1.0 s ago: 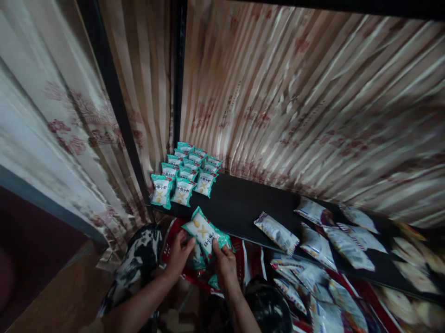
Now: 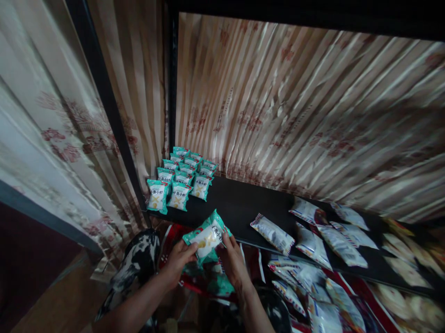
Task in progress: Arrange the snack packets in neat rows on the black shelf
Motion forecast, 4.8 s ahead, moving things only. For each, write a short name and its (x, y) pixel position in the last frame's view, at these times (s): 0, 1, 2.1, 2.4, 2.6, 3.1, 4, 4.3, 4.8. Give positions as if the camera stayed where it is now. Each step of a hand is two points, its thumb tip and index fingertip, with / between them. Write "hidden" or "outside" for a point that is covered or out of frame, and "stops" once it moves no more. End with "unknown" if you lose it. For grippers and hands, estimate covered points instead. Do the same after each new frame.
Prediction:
teal and white snack packet: (207, 239) (202, 195) stops
teal and white snack packet: hidden hidden (212, 279) (215, 285) (214, 284) (221, 259) (202, 209) (201, 204) (201, 204)
left hand: (199, 243)/(199, 238) (196, 217)/(195, 203) (199, 271)/(205, 262) (208, 292)/(211, 275) (209, 294)/(215, 279) unknown
right hand: (224, 234)/(221, 228) (201, 203)/(203, 197) (213, 260)/(213, 252) (217, 297)/(211, 272) (220, 293)/(211, 272) (225, 251)/(223, 245) (204, 218)/(208, 209) (202, 213)/(208, 206) (202, 213)/(207, 206)

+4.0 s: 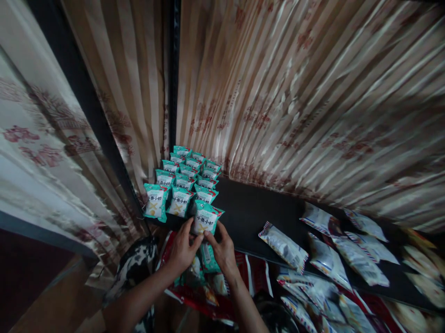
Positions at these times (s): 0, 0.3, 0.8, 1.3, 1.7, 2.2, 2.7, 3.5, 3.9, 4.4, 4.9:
left hand: (199, 236)/(194, 218) (196, 233)/(196, 215) (192, 241)/(203, 224) (192, 234)/(203, 226) (193, 232)/(205, 223) (193, 232)/(205, 222) (193, 231)/(205, 221) stops
right hand: (208, 231)/(212, 219) (205, 223)/(211, 214) (205, 223)/(210, 214) (226, 200)/(227, 196) (214, 180)/(215, 178) (216, 176)/(216, 175) (216, 171)/(217, 172) (210, 177)/(211, 175) (212, 174)/(214, 177) stops

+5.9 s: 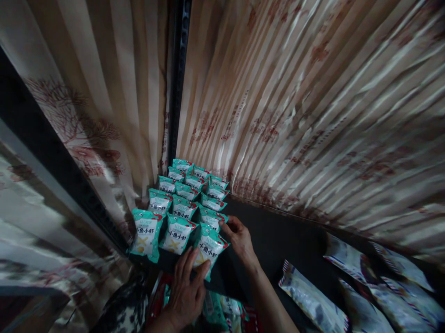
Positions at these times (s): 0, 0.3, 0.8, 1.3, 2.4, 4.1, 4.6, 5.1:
left hand: (194, 278)/(209, 263) (194, 278)/(208, 262) (195, 279)/(208, 262) (195, 279)/(209, 260) (180, 261)/(179, 242) (189, 278)/(199, 261) (197, 279)/(201, 262) (192, 286)/(201, 270)
right hand: (222, 223)/(222, 224) (220, 221)/(222, 222) (219, 221)/(221, 222) (223, 257)/(229, 242) (208, 255)/(210, 240) (228, 236)/(228, 220) (243, 218)/(229, 206) (254, 231)/(235, 220)

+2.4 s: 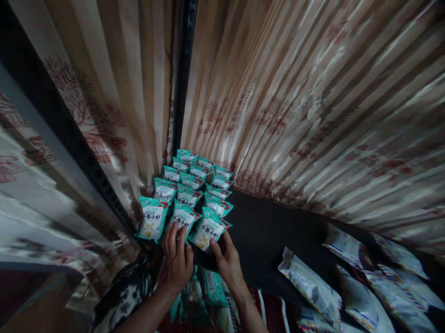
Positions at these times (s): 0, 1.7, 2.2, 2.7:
left hand: (187, 245)/(186, 227) (194, 259)/(204, 245) (201, 261)/(205, 246) (197, 267)/(206, 253)
right hand: (212, 240)/(215, 227) (232, 223)/(232, 208) (248, 206)/(233, 195) (257, 219)/(239, 209)

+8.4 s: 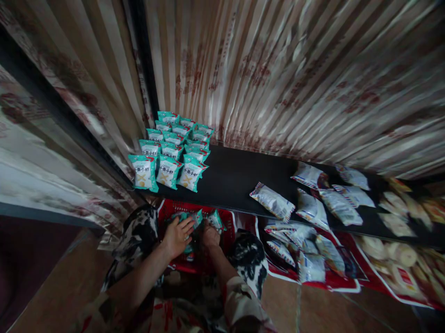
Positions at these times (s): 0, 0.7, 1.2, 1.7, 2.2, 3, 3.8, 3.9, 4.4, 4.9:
teal and white snack packet: (193, 222) (201, 229) (215, 231) (229, 228) (238, 177) (221, 143) stops
left hand: (181, 217)/(193, 220) (199, 246)/(194, 222) (209, 245)/(211, 223) (228, 222)/(224, 210) (228, 184)/(225, 170) (220, 159)/(219, 153) (221, 161)/(219, 158) (223, 169)/(223, 163) (210, 233)/(215, 228) (202, 245)/(208, 240)
right hand: (200, 229)/(204, 222) (203, 231)/(203, 229) (232, 231)/(222, 224) (232, 236)/(232, 214) (235, 192)/(232, 188) (222, 155)/(222, 147) (223, 156)/(229, 151) (225, 163)/(229, 158) (218, 224)/(217, 217) (222, 227)/(216, 224)

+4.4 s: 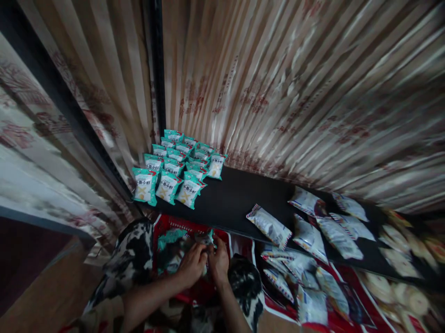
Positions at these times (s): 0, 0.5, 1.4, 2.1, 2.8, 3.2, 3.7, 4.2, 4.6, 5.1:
teal and white snack packet: (205, 242) (204, 248) (216, 237) (226, 194) (218, 173) stops
teal and white snack packet: hidden hidden hidden hidden hidden hidden hidden (172, 240) (183, 244) (181, 244)
left hand: (204, 254)/(209, 249) (195, 267)/(201, 261) (205, 239)/(207, 232) (216, 205)/(215, 194) (216, 191)/(215, 183) (217, 189)/(216, 183) (218, 195)/(217, 189) (196, 261)/(202, 256) (176, 250)/(182, 237) (169, 240)/(175, 230)
right hand: (213, 244)/(212, 237) (217, 248)/(211, 244) (233, 230)/(230, 225) (225, 205)/(226, 199) (219, 181)/(225, 175) (218, 180)/(223, 175) (220, 187)/(227, 181) (209, 243)/(206, 244) (189, 259)/(184, 255) (188, 253)/(183, 251)

